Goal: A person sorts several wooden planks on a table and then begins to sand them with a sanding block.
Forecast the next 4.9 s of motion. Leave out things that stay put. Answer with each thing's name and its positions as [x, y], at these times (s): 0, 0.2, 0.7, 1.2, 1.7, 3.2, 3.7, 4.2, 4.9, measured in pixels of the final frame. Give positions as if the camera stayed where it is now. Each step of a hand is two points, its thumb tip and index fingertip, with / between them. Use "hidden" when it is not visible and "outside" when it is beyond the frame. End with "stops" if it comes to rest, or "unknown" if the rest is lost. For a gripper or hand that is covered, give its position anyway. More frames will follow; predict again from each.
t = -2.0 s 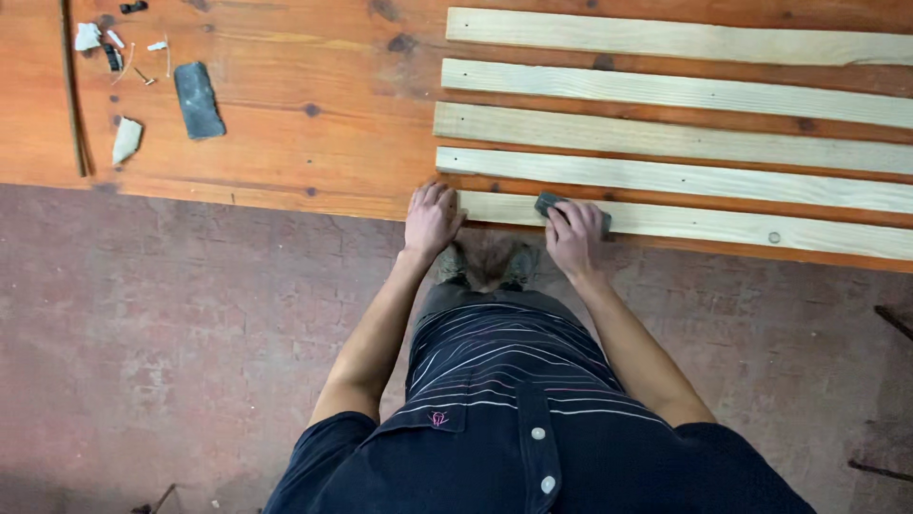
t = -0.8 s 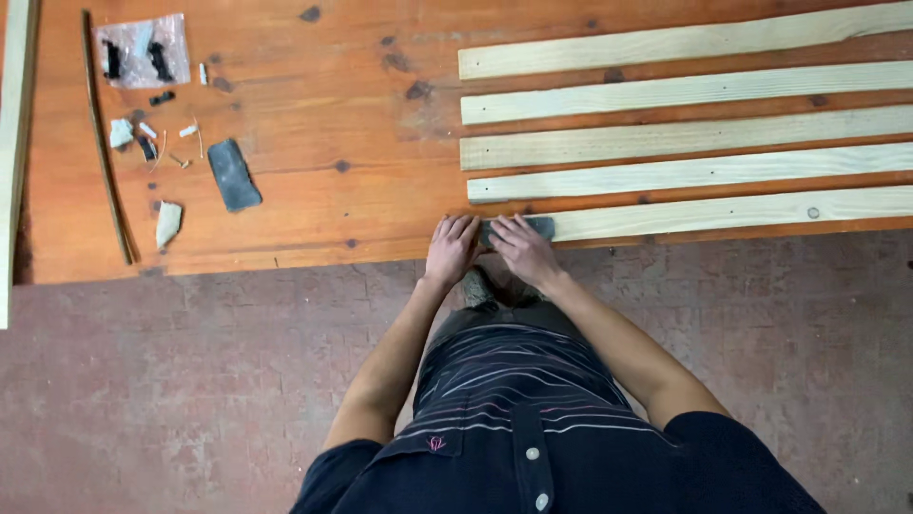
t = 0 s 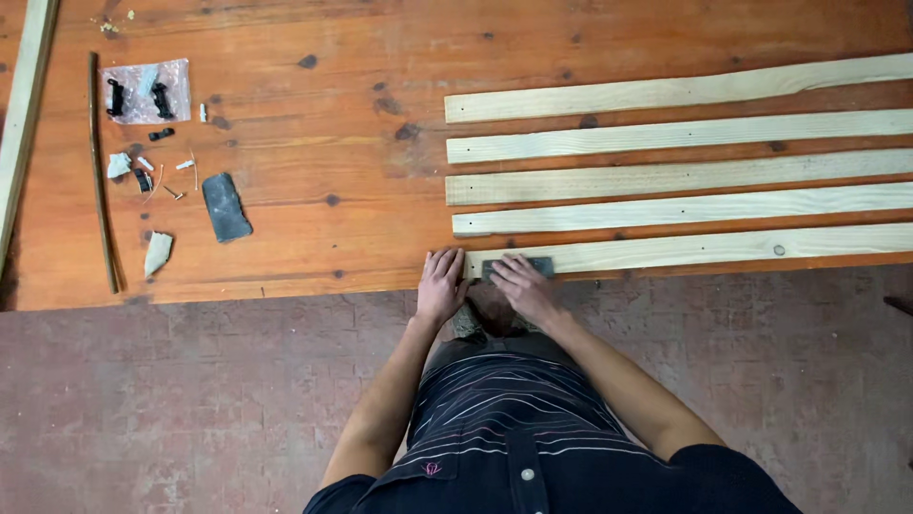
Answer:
dark gray sanding block: [518, 268] [519, 258] [525, 267] [505, 267] [510, 257] [516, 271] [510, 261] [526, 252] [538, 253]
left hand: [470, 282]/[463, 252] [471, 282]/[462, 252] [469, 284]/[462, 253] [470, 284]/[461, 251] [476, 283]/[464, 254] [481, 289]/[467, 251] [477, 284]/[465, 251] [479, 283]/[466, 252] [492, 280]/[485, 252]
right hand: [496, 286]/[488, 277] [497, 271]/[491, 262] [508, 284]/[498, 276] [487, 285]/[479, 277] [490, 272]/[481, 263] [499, 287]/[488, 277] [490, 276]/[483, 267] [508, 267]/[498, 257] [516, 270]/[507, 260]

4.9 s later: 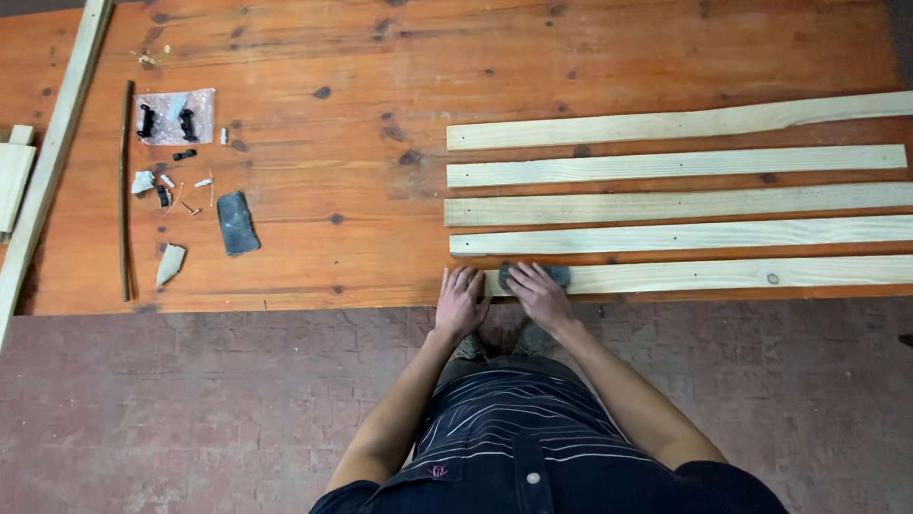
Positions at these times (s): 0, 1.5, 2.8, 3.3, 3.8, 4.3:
right hand: [514, 291]/[505, 281] [503, 291]/[500, 280] [527, 293]/[511, 285] [527, 307]/[510, 301] [519, 296]/[502, 287] [531, 290]/[515, 280]

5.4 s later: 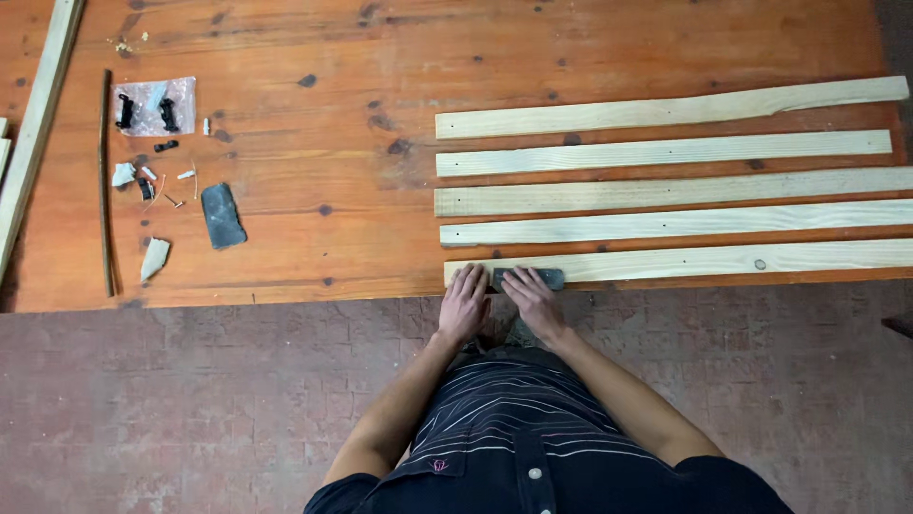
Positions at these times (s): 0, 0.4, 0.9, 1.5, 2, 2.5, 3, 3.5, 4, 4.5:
dark gray sanding block: [528, 278] [542, 271] [548, 276] [547, 276] [541, 268] [558, 268] [547, 281] [543, 271] [569, 272] [559, 276]
left hand: [487, 303]/[487, 273] [486, 304]/[487, 273] [487, 304]/[491, 274] [495, 307]/[493, 270] [494, 307]/[495, 270] [492, 308]/[494, 270] [491, 309]/[495, 270] [492, 309]/[495, 270] [507, 313]/[510, 270] [512, 306]/[512, 271]
right hand: [517, 295]/[501, 284] [529, 284]/[516, 271] [536, 292]/[521, 281] [534, 291]/[520, 280] [526, 280]/[513, 269] [543, 280]/[532, 268] [533, 296]/[518, 285] [526, 283]/[515, 271] [552, 284]/[541, 272] [544, 292]/[530, 279]

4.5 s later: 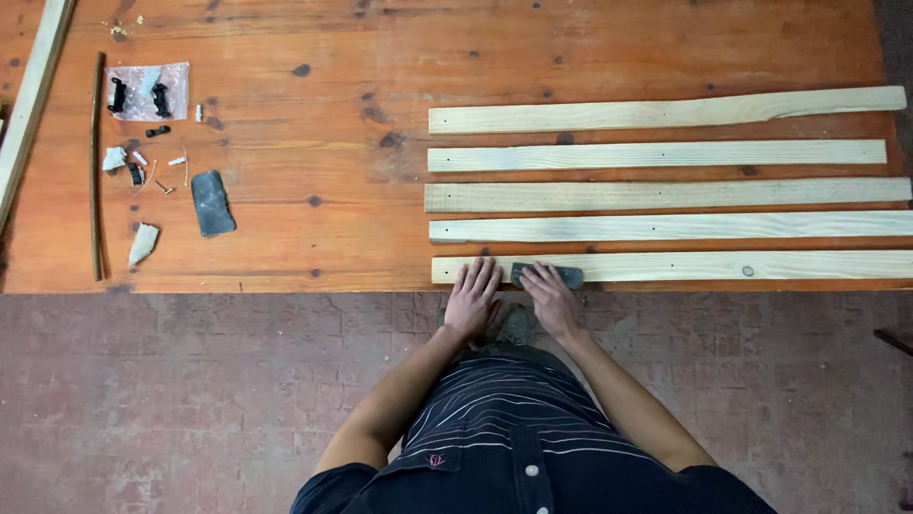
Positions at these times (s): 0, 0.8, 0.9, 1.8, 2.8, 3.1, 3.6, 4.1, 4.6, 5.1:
dark gray sanding block: [548, 276] [570, 277] [577, 270] [572, 271] [566, 263] [573, 275] [582, 263] [605, 267] [610, 273] [595, 269]
left hand: [500, 304]/[501, 269] [505, 300]/[501, 269] [506, 301]/[501, 269] [495, 300]/[499, 267] [493, 306]/[498, 266] [519, 293]/[524, 252] [540, 294]/[542, 262] [555, 284]/[544, 261] stops
right hand: [532, 290]/[519, 277] [558, 291]/[543, 281] [563, 285]/[549, 275] [554, 283]/[544, 270] [543, 267]/[539, 257] [550, 286]/[543, 275] [563, 274]/[552, 266] [588, 280]/[576, 270] [600, 289]/[581, 278] [579, 285]/[567, 276]

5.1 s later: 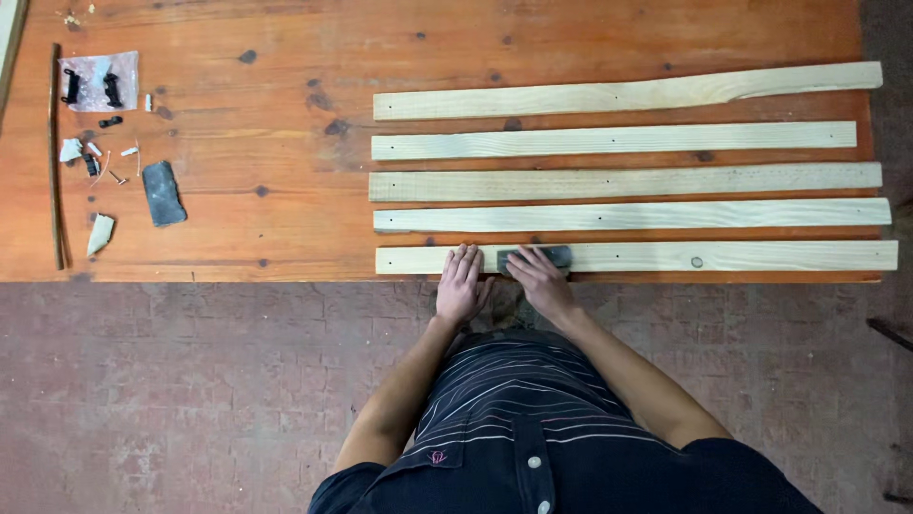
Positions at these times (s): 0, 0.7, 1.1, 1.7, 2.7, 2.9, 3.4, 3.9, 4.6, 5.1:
dark gray sanding block: [534, 258] [535, 256] [559, 253] [560, 263] [547, 250] [549, 263] [557, 251] [574, 253] [577, 256] [565, 267]
left hand: [495, 278]/[481, 251] [489, 282]/[481, 251] [490, 284]/[480, 252] [489, 283]/[480, 252] [505, 286]/[504, 256] stops
right hand: [518, 274]/[505, 265] [518, 271]/[507, 264] [544, 266]/[530, 257] [544, 276]/[532, 266] [529, 261]/[519, 253] [532, 276]/[519, 268] [538, 263]/[527, 252] [556, 265]/[544, 254] [560, 267]/[548, 257] [549, 281]/[536, 272]

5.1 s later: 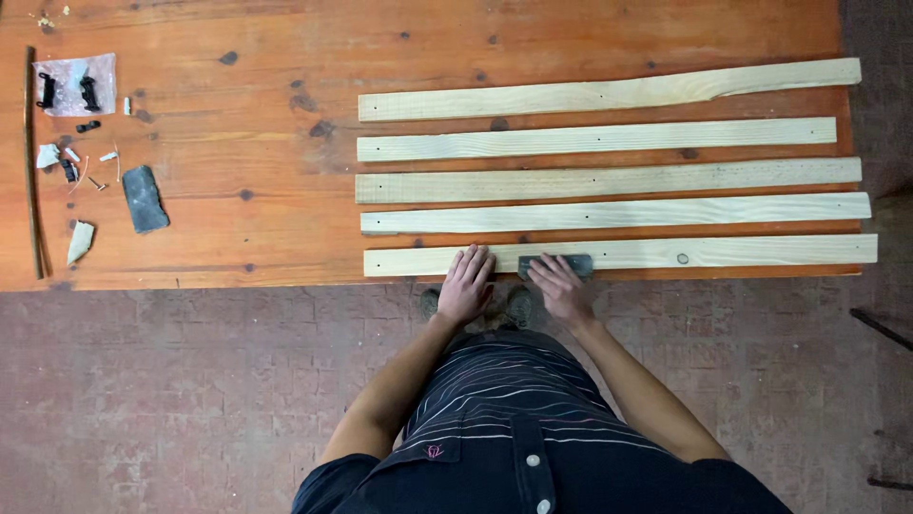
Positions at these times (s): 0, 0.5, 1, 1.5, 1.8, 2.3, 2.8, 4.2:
dark gray sanding block: [555, 266] [548, 252] [582, 257] [585, 262] [590, 248] [591, 261] [562, 254] [580, 246]
left hand: [492, 289]/[494, 257] [492, 288]/[494, 255] [513, 293]/[510, 255] [517, 289]/[513, 254] [514, 287]/[512, 254] [513, 287]/[512, 255] [510, 286]/[512, 254] [523, 285]/[536, 259]
right hand: [539, 280]/[526, 271] [530, 265]/[518, 256] [564, 270]/[553, 260] [568, 276]/[556, 268] [568, 260]/[561, 251] [570, 276]/[562, 268] [541, 268]/[533, 261] [558, 252]/[553, 242]

